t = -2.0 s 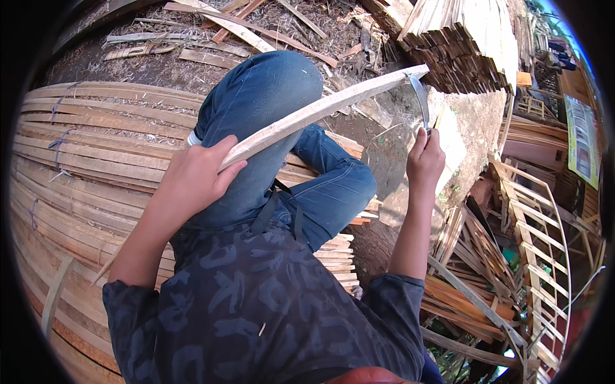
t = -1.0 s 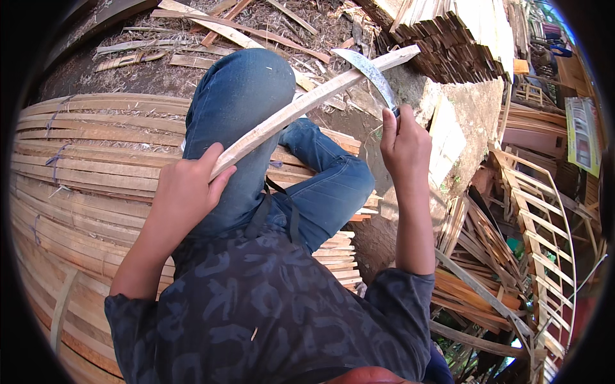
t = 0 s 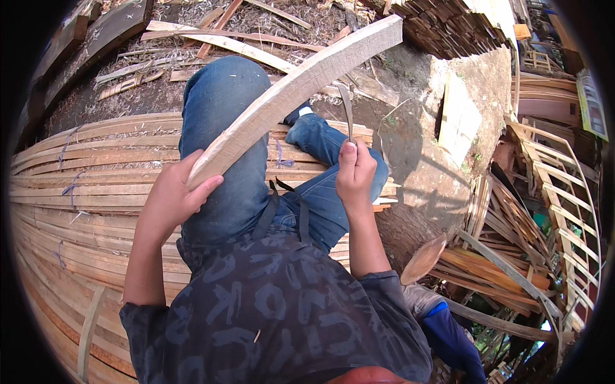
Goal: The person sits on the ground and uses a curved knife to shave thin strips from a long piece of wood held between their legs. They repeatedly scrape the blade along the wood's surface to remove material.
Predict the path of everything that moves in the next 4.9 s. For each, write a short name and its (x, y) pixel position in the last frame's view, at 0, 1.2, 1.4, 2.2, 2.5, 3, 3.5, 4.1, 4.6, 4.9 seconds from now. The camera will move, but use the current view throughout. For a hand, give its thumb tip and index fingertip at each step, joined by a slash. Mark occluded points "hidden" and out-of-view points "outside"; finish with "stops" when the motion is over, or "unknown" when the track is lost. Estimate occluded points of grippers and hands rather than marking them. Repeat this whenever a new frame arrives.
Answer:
long pale wooden plank: (258, 118) (256, 135) (260, 135) (253, 134) (256, 133) (256, 130) (267, 132) (261, 129) (262, 129) (258, 134)
curved knife with wooden handle: (349, 117) (346, 135) (340, 111) (462, 130) (354, 150) (321, 93) (410, 61) (311, 148) (392, 49) (389, 49)
left hand: (223, 178)/(213, 167) (222, 183)/(206, 169) (227, 181)/(211, 170) (222, 183)/(204, 177) (222, 182)/(206, 175) (225, 180)/(208, 180) stops
right hand: (346, 140)/(341, 150) (340, 153)/(321, 164) (336, 136)/(345, 144) (457, 140)/(446, 154) (348, 162)/(338, 172) (327, 111)/(347, 111) (410, 79)/(421, 93) (291, 157)/(304, 174) (392, 67)/(401, 78) (392, 61)/(401, 73)

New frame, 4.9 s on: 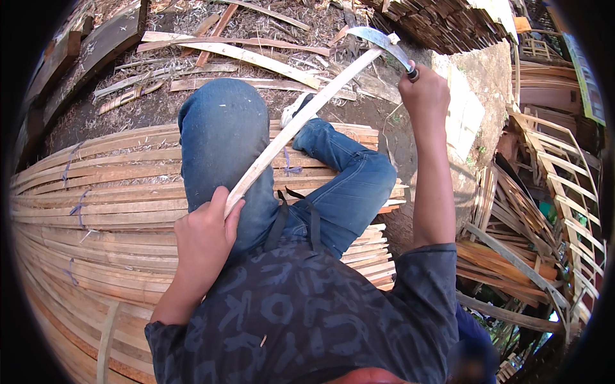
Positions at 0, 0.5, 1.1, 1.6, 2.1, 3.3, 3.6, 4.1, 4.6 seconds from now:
long pale wooden plank: (272, 151) (280, 146) (268, 150) (259, 147) (266, 139) (244, 120) (226, 131) (214, 160) (226, 205)
curved knife with wooden handle: (400, 55) (336, 154) (327, 94) (336, 41) (374, 29) (340, 105) (362, 142) (412, 196) (376, 220)
left hand: (239, 200)/(223, 202) (243, 202)/(227, 194) (241, 194)/(227, 188) (244, 191)/(225, 192) (245, 193)/(229, 191) (225, 198)/(222, 191) (216, 199)/(212, 194) (219, 214)/(189, 189) (298, 239)/(286, 199)
right hand: (404, 67)/(413, 79) (333, 159)/(338, 174) (336, 105)/(343, 111) (351, 52)/(357, 53) (377, 44)/(383, 43) (315, 113)/(313, 125) (347, 153)/(313, 160) (411, 209)/(369, 140) (385, 248)/(293, 188)

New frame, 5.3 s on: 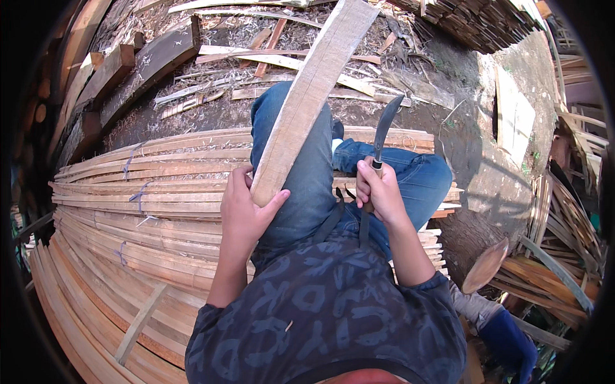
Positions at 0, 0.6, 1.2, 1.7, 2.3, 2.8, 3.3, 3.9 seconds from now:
long pale wooden plank: (283, 147) (291, 141) (289, 140) (292, 134) (293, 130) (294, 144) (292, 148) (297, 146)
curved knife with wooden handle: (380, 142) (354, 104) (388, 63) (470, 36) (363, 138) (367, 132) (392, 81) (424, 91)
left hand: (284, 192)/(251, 170) (297, 189)/(268, 181) (304, 186)/(275, 177) (301, 186)/(274, 178) (289, 189)/(270, 172) (287, 203)/(278, 178) (294, 205)/(280, 187) (291, 206)/(286, 181)
right hand: (359, 160)/(365, 177) (370, 97)/(387, 110) (401, 59)/(410, 77) (463, 51)/(466, 66) (360, 152)/(358, 153) (369, 153)/(373, 141) (402, 97)/(409, 90) (425, 111)/(429, 107)

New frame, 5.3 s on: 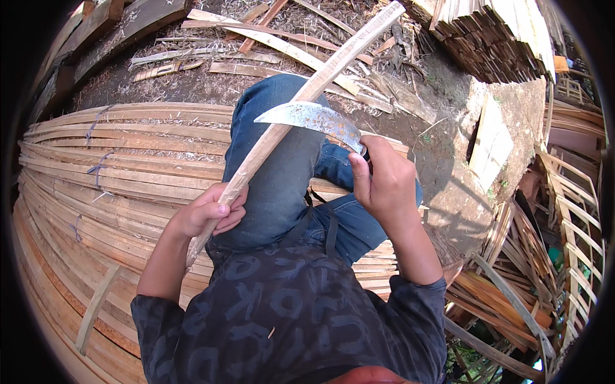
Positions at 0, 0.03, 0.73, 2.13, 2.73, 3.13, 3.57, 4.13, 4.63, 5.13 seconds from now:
long pale wooden plank: (269, 140) (267, 145) (285, 158) (288, 156) (290, 158) (288, 169) (293, 165) (297, 164) stops
curved knife with wooden handle: (340, 129) (335, 132) (468, 103) (427, 65) (408, 136) (333, 166) (412, 105) (359, 143) (476, 86) (402, 97)
left hand: (230, 206)/(230, 209) (229, 207)/(231, 211) (242, 220)/(243, 223) (246, 208)/(246, 217) (257, 222)/(263, 217) (269, 224)/(268, 199) (273, 224)/(270, 200) (272, 223)/(269, 193) (278, 219)/(273, 192) (277, 218)/(272, 194)
right hand: (347, 157)/(359, 146) (342, 157)/(355, 146) (460, 125)/(458, 128) (433, 85)/(443, 90) (395, 152)/(390, 146) (343, 190)/(351, 174) (424, 126)/(431, 121) (365, 168)/(379, 158) (473, 109)/(473, 116) (402, 114)/(418, 114)

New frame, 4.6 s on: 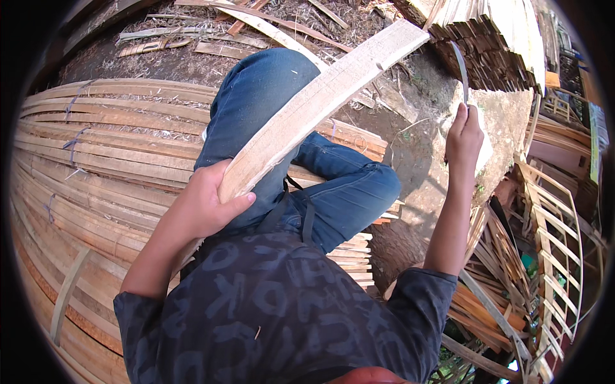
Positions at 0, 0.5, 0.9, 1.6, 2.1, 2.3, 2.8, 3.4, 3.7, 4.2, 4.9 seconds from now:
long pale wooden plank: (279, 137) (279, 137) (279, 141) (272, 142) (290, 143) (298, 143) (311, 153) (329, 144) (311, 142) (294, 138) (286, 134)
curved knife with wooden handle: (465, 84) (391, 83) (515, 116) (323, 142) (400, 111) (396, 125) (491, 163) (451, 135) (371, 124) (460, 135) (357, 119)
left hand: (251, 197)/(248, 169) (251, 196)/(247, 171) (250, 198)/(244, 174) (247, 192)/(222, 173) (267, 187)/(242, 167) (272, 182)/(248, 161) (280, 192)/(260, 167) (300, 180)/(276, 159) (290, 178)/(265, 157) (269, 183)/(244, 161) (262, 179)/(241, 153)
right hand: (460, 106)/(460, 113) (390, 100)/(406, 102) (502, 124)/(497, 129) (334, 166)/(346, 156) (401, 126)/(414, 123) (388, 148)/(402, 142) (475, 164)/(467, 174) (444, 150)/(443, 161) (389, 126)/(393, 142) (449, 142)/(449, 156) (379, 117)/(386, 136)

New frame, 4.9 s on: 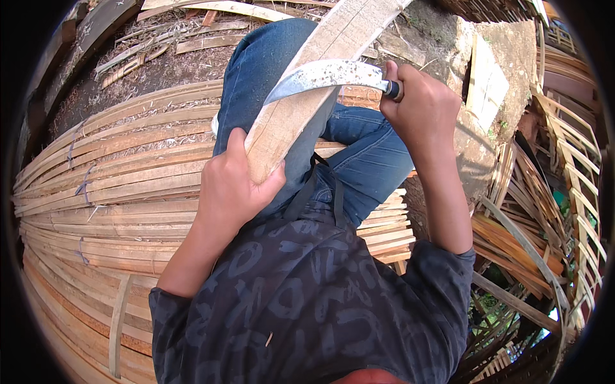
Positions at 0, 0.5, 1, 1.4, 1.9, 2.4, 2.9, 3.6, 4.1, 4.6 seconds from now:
long pale wooden plank: (288, 110) (278, 110) (244, 101) (254, 99) (203, 134) (196, 118) (208, 110) (203, 99) (213, 93) (214, 92)
curved knife with wooden handle: (363, 75) (418, 48) (432, 74) (360, 89) (345, 98) (344, 99) (293, 79) (289, 2) (286, 3) (300, 21)
left hand: (275, 165)/(245, 144) (269, 169)/(238, 152) (249, 176)/(217, 164) (257, 154)/(214, 145) (224, 189)/(175, 171) (213, 174)/(187, 155) (226, 161)/(195, 160) (221, 151)/(190, 143) (228, 145)/(196, 143) (229, 146)/(195, 143)
right hand: (387, 68)/(400, 87) (416, 52)/(421, 68) (419, 79)/(422, 99) (347, 95)/(355, 108) (335, 107)/(346, 116) (334, 107)/(345, 115) (300, 91)/(314, 95) outside/(319, 5) outside/(314, 1) (304, 45)/(318, 51)

